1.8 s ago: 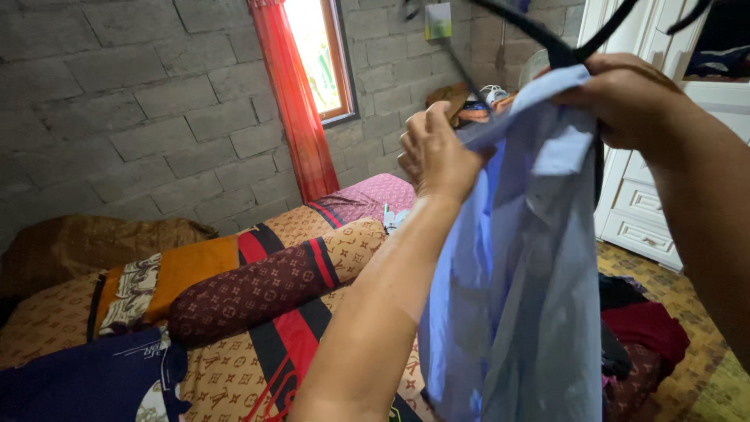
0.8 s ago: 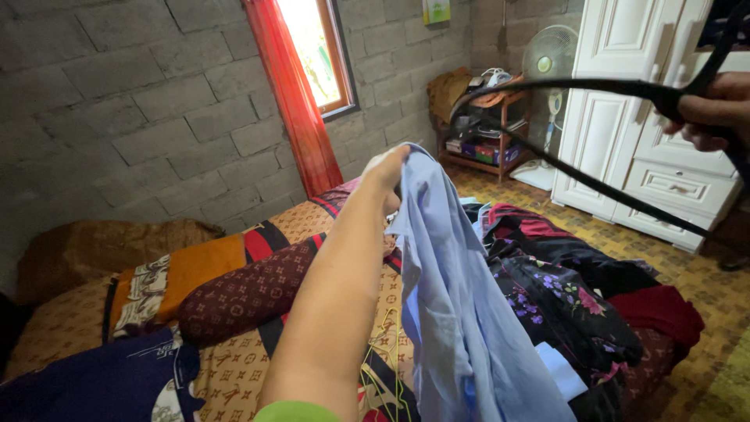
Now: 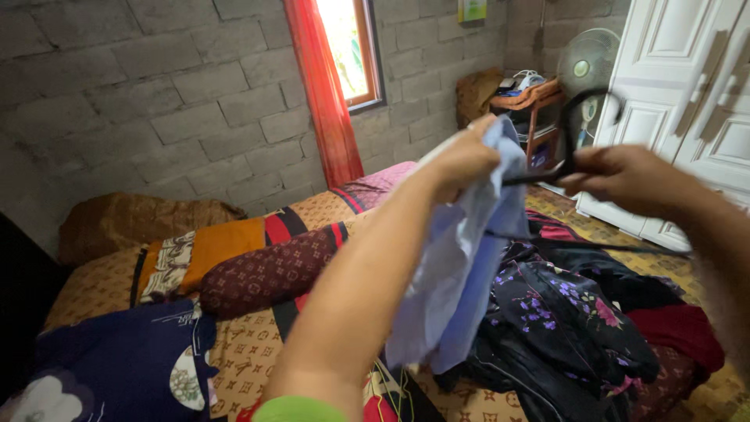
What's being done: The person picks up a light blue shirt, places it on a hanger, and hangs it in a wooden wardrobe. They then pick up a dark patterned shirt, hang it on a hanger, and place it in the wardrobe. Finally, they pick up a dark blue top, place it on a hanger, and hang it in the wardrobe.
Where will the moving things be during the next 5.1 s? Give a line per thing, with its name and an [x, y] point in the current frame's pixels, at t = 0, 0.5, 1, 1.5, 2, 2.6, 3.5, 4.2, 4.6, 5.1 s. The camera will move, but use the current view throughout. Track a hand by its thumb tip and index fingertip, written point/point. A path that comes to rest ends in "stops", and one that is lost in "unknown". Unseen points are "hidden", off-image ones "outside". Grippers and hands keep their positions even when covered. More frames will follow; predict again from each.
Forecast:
light blue shirt: [457, 258] [454, 300] [428, 270] [429, 251] [456, 260] [441, 282] [409, 294] [390, 299] [388, 289] [392, 300]
black plastic hanger: [562, 193] [493, 230] [442, 223] [390, 209] [380, 182] [388, 214] [380, 205] [345, 217] [340, 218] [328, 255]
left hand: [492, 164]/[493, 119] [506, 197]/[505, 196] [444, 182]/[462, 145] [387, 166]/[403, 129] [379, 142]/[387, 123] [388, 173]/[390, 154] [373, 171]/[374, 156] [339, 182]/[336, 170] [311, 162]/[302, 165] [347, 232]/[316, 201]
right hand: [576, 183]/[564, 174] [503, 214]/[497, 222] [484, 235]/[474, 219] [525, 178]/[517, 174] [550, 81]/[557, 78] [495, 121]/[502, 111] [467, 138]/[458, 119] [438, 207]/[431, 197] [421, 199]/[415, 191] [390, 217]/[381, 214]

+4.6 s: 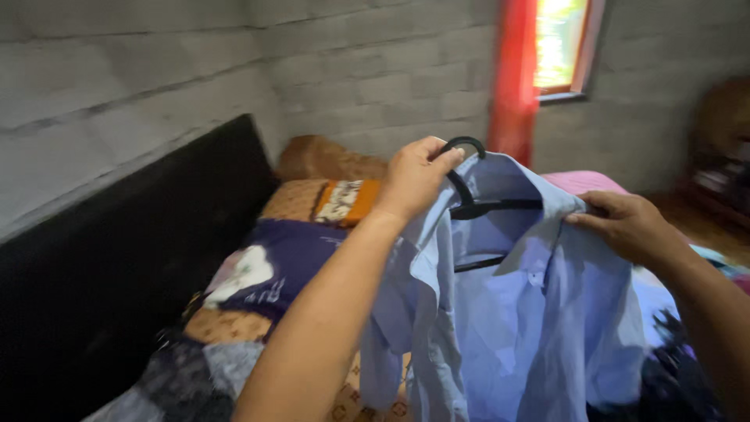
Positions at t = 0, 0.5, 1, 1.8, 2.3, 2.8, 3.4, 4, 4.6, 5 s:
light blue shirt: [498, 299] [499, 312] [456, 400] outside hidden hidden hidden hidden hidden hidden
black plastic hanger: [472, 215] [449, 245] [365, 311] outside hidden hidden hidden hidden hidden hidden
left hand: [460, 155]/[452, 155] [473, 228]/[454, 191] [390, 312]/[367, 296] outside unknown
right hand: [571, 222]/[567, 212] [527, 231]/[518, 225] [437, 266]/[425, 256] outside/[239, 399] outside unknown

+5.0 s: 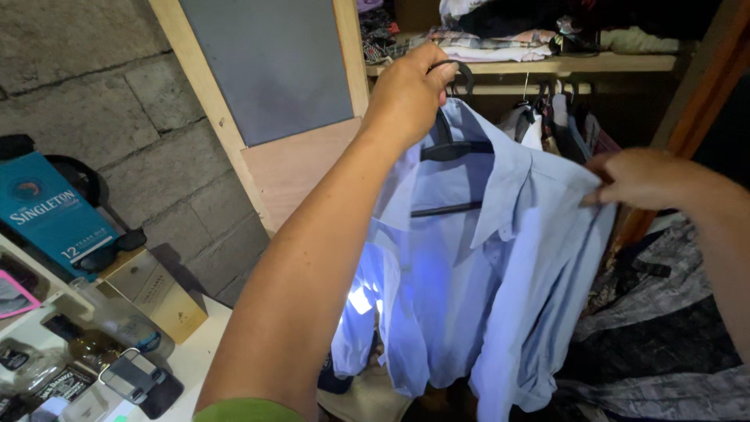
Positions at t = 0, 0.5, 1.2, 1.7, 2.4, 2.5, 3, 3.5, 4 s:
light blue shirt: [469, 258] [486, 268] [474, 238] [480, 259] [489, 237] [492, 239] [500, 243] [503, 269] [482, 279]
black plastic hanger: [449, 152] [473, 162] [455, 114] [435, 114] [521, 111] [524, 110] [503, 121] [481, 159] [483, 158]
left hand: [451, 65]/[448, 73] [482, 75]/[477, 80] [399, 140]/[381, 102] [484, 169]/[460, 139] [375, 181]/[386, 138] [376, 179]/[394, 142] [430, 129]/[417, 106] [474, 121]/[464, 100] [482, 123]/[479, 124]
right hand: [583, 201]/[586, 180] [567, 169]/[566, 149] [506, 128]/[510, 111] [493, 162]/[482, 147] [555, 131]/[551, 114] [558, 125]/[555, 108] [551, 137]/[542, 119] [517, 170]/[515, 151] [498, 150]/[510, 155]

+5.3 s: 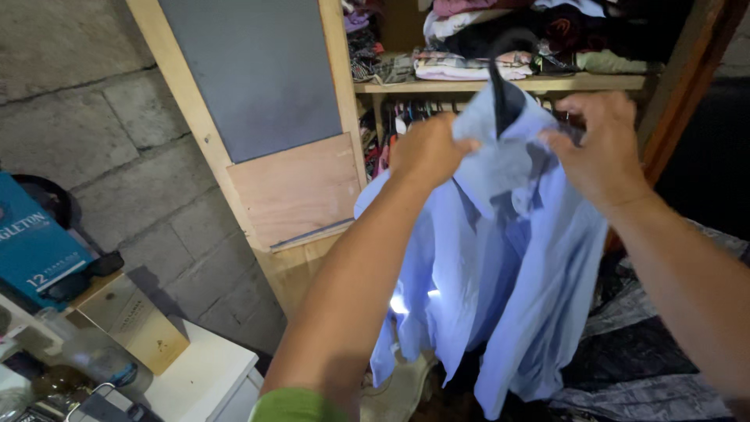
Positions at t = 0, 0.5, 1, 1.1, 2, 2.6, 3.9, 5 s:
light blue shirt: [492, 240] [484, 230] [474, 217] [483, 216] [496, 232] [511, 261] [448, 279] [460, 259]
black plastic hanger: [504, 111] [482, 100] [489, 81] [491, 68] [518, 85] [514, 125] [442, 153] [451, 141]
left hand: [479, 147]/[457, 130] [459, 123]/[436, 118] [465, 101]/[443, 87] [463, 91]/[441, 70] [485, 100]/[455, 87] [487, 141]/[474, 125] [447, 80]/[448, 91] [462, 78]/[461, 85]
right hand: [547, 136]/[566, 111] [522, 174]/[526, 165] [513, 233]/[510, 232] [527, 258]/[529, 247] [574, 327]/[576, 322] [585, 147]/[591, 126] [492, 175]/[496, 151] [527, 174]/[518, 156]

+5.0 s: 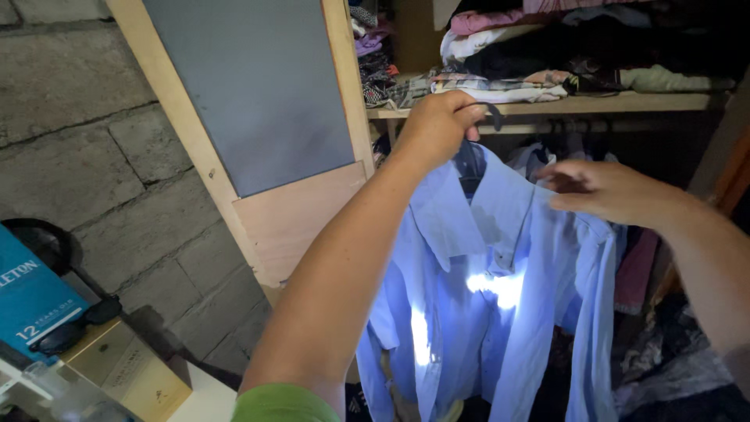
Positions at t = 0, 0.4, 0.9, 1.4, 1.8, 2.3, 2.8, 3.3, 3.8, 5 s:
light blue shirt: [486, 293] [513, 259] [509, 240] [504, 238] [515, 234] [511, 236] [496, 231] [490, 247] [463, 253] [480, 268]
black plastic hanger: [471, 173] [504, 130] [503, 127] [521, 122] [527, 116] [532, 125] [514, 126] [472, 140] [453, 147] [488, 182]
left hand: [480, 111]/[480, 118] [439, 197]/[434, 133] [385, 201]/[385, 158] [393, 208]/[408, 190] [416, 206]/[404, 163] [383, 189]/[394, 181] [409, 175]/[412, 163] [441, 167]/[432, 151] [435, 154]/[435, 139] [487, 208]/[486, 206]
right hand: [551, 203]/[540, 183] [549, 147]/[553, 135] [542, 137]/[547, 130] [553, 132]/[549, 134] [562, 131]/[560, 130] [567, 132]/[559, 133] [547, 134]/[548, 133] [510, 145]/[511, 140] [522, 144]/[519, 141] [510, 214]/[508, 216]

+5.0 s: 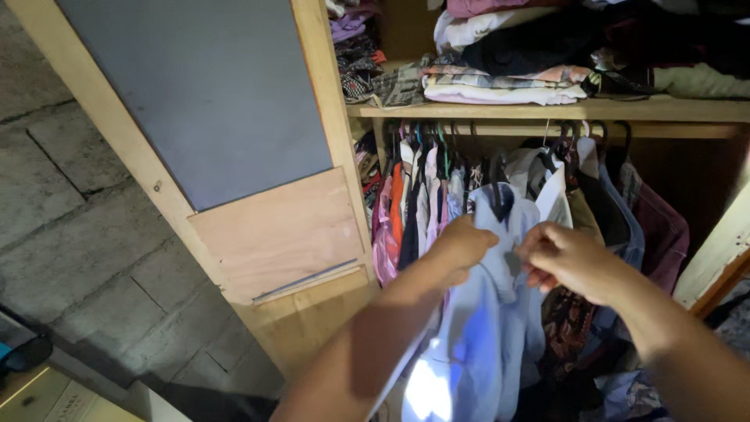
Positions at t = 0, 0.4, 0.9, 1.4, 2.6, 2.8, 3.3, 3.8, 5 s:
light blue shirt: [486, 311] [534, 323] [582, 316] [580, 291] [519, 239] [524, 224] [519, 228] [528, 241] [562, 253]
black plastic hanger: [500, 205] [500, 184] [561, 161] [585, 145] hidden hidden [529, 190] [520, 194] [577, 146]
left hand: [497, 239]/[496, 233] [532, 221]/[487, 210] [597, 243]/[543, 207] [635, 245]/[600, 201] [518, 174]/[516, 167] [533, 170]/[525, 164] [538, 203]/[526, 187] [514, 207]/[519, 208] [592, 247]/[599, 231]
right hand: [527, 251]/[524, 250] [538, 294]/[534, 247] [597, 265]/[598, 230] [619, 257]/[619, 209] [511, 185]/[516, 170] [529, 182]/[534, 164] [535, 204]/[534, 180] [521, 210]/[526, 188] [610, 245]/[615, 216]

